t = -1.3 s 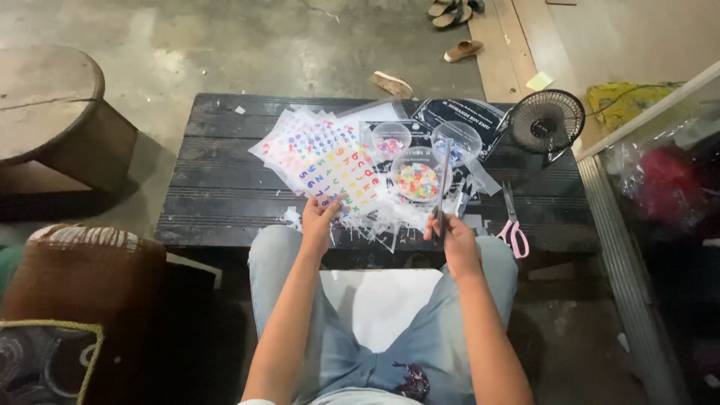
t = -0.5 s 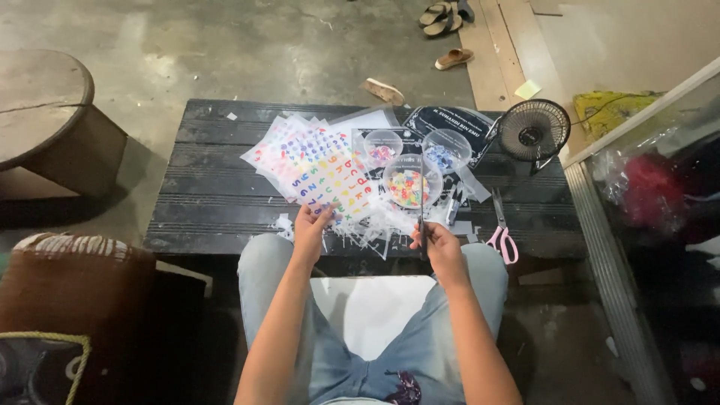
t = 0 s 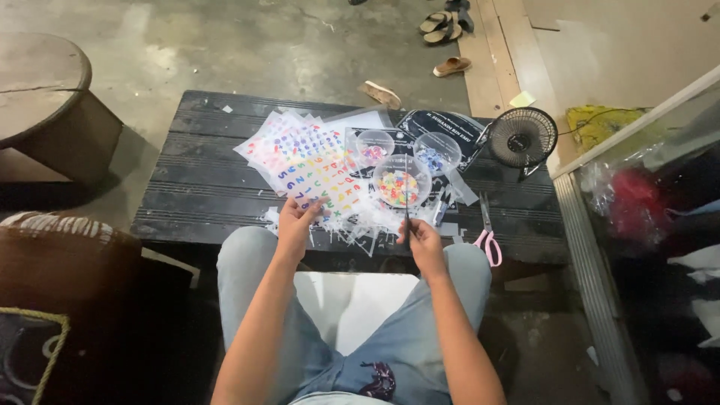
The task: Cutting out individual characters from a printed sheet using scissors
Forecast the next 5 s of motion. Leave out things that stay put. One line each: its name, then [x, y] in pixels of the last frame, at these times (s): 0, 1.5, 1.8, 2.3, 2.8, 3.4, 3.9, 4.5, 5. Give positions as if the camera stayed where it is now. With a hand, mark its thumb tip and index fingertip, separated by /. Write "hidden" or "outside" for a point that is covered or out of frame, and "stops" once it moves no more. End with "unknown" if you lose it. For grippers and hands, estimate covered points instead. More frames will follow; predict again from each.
black-handled scissors: [407, 214] [394, 215] [389, 212] [389, 211] [387, 215] [392, 228] [397, 258] [400, 294] [373, 313]
colourful alphabet sheet: [321, 186] [340, 180] [339, 186] [342, 186] [344, 190] [339, 187] [363, 209] [364, 227] [334, 241]
left hand: [319, 205]/[311, 193] [331, 203]/[327, 189] [335, 206]/[332, 196] [336, 206]/[334, 195] [336, 209]/[335, 198] [332, 207]/[330, 195] [350, 228]/[347, 214] [345, 248]/[347, 230] [314, 267]/[315, 241]
right hand: [402, 229]/[400, 225] [387, 228]/[388, 229] [382, 225]/[383, 226] [383, 222]/[381, 225] [383, 224]/[381, 228] [384, 246]/[387, 241] [390, 278]/[389, 268] [391, 321]/[394, 308] [355, 357]/[367, 342]

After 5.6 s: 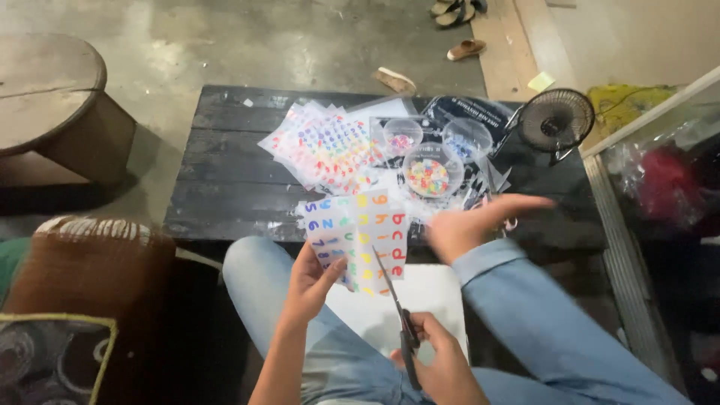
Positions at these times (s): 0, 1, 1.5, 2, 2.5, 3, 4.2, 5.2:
black-handled scissors: [399, 309] [411, 225] [413, 226] [413, 225] [408, 229] [404, 234] [412, 224] [409, 230]
colourful alphabet sheet: [356, 241] [370, 181] [374, 185] [374, 186] [372, 186] [368, 186] [375, 184] [387, 185]
left hand: [340, 266]/[337, 240] [361, 201]/[352, 186] [365, 205]/[360, 189] [366, 207]/[362, 193] [374, 212]/[369, 198] [367, 206]/[362, 195] [370, 205]/[364, 192] [378, 202]/[372, 192]
right hand: [394, 358]/[400, 331] [404, 240]/[406, 236] [408, 241]/[408, 238] [405, 240]/[406, 234] [400, 248]/[401, 239] [394, 254]/[399, 246] [402, 236]/[407, 232] [401, 234]/[399, 239]

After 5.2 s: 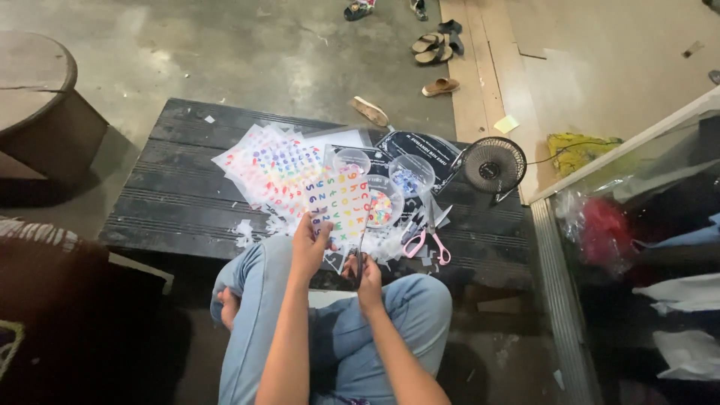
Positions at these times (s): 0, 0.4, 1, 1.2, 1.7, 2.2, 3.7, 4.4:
black-handled scissors: [360, 253] [358, 252] [369, 248] [364, 244] [360, 239] [360, 239] [366, 240] [369, 240]
colourful alphabet sheet: [339, 207] [338, 208] [340, 194] [337, 191] [336, 197] stops
left hand: [328, 224]/[324, 213] [326, 222]/[323, 213] [328, 214]/[329, 197] [327, 211]/[329, 196] [326, 213]/[324, 202] [322, 214]/[322, 202] [327, 216]/[328, 199] [330, 219]/[329, 201]
right hand: [351, 257]/[350, 261] [349, 260]/[350, 262] [359, 258]/[363, 258] [356, 255]/[359, 258] [358, 250]/[351, 254] [358, 252]/[353, 246] [362, 251]/[360, 251] [363, 250]/[361, 251]

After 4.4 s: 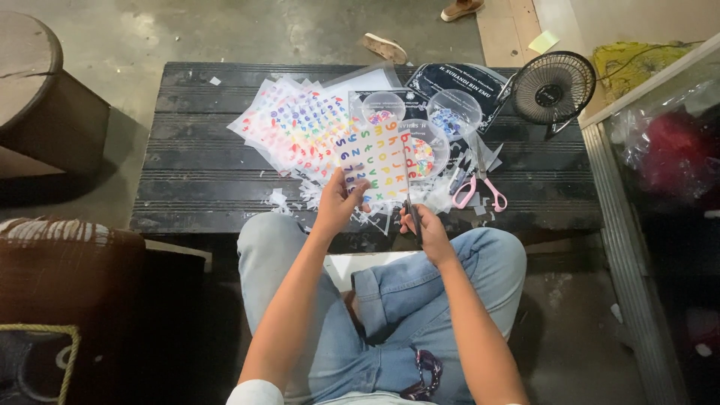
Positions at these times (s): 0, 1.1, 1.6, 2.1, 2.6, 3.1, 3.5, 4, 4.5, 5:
black-handled scissors: [409, 202] [445, 181] [473, 184] [457, 186] [389, 214] [381, 214] [385, 209] stops
colourful alphabet sheet: [374, 160] [388, 194] [416, 177] [407, 176] [335, 153] [349, 161] [361, 159] [370, 156] [367, 160] [365, 161]
left hand: [364, 186]/[360, 165] [362, 200]/[367, 190] [395, 210]/[388, 196] [391, 206]/[380, 184] [336, 171]/[316, 158] [356, 179]/[340, 165] [371, 188]/[359, 167] [372, 188]/[364, 173] [373, 187]/[363, 175] [370, 188]/[360, 178]
right hand: [404, 214]/[402, 216] [416, 193]/[426, 189] [439, 187]/[449, 187] [421, 195]/[434, 197] [377, 229]/[382, 226] [374, 232]/[378, 236] [379, 228]/[382, 235] [381, 226]/[381, 232] [378, 227]/[382, 235] [379, 222]/[385, 235]

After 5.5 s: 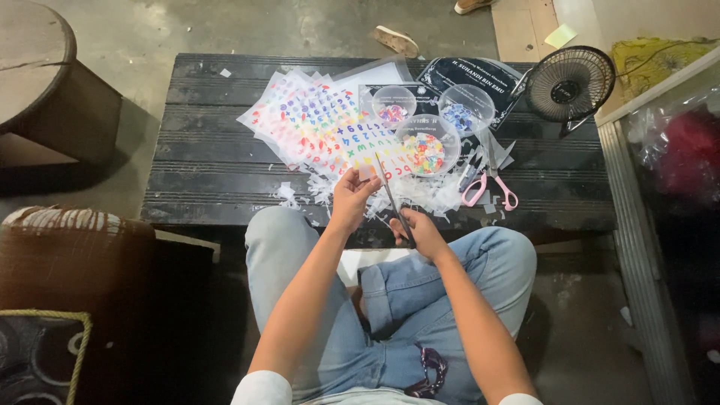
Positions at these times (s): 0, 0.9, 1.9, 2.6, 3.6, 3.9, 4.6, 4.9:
black-handled scissors: [395, 207] [396, 206] [384, 219] [384, 208] [389, 203] stops
colourful alphabet sheet: [372, 152] [364, 155] [351, 165] [359, 159] stops
small red cut-out letter: hidden hidden [349, 176] [363, 172] [374, 175] stops
left hand: [379, 180]/[369, 171] [376, 179]/[367, 173] [346, 172]/[344, 165] [362, 173]/[356, 169] [374, 175]/[369, 169] stops

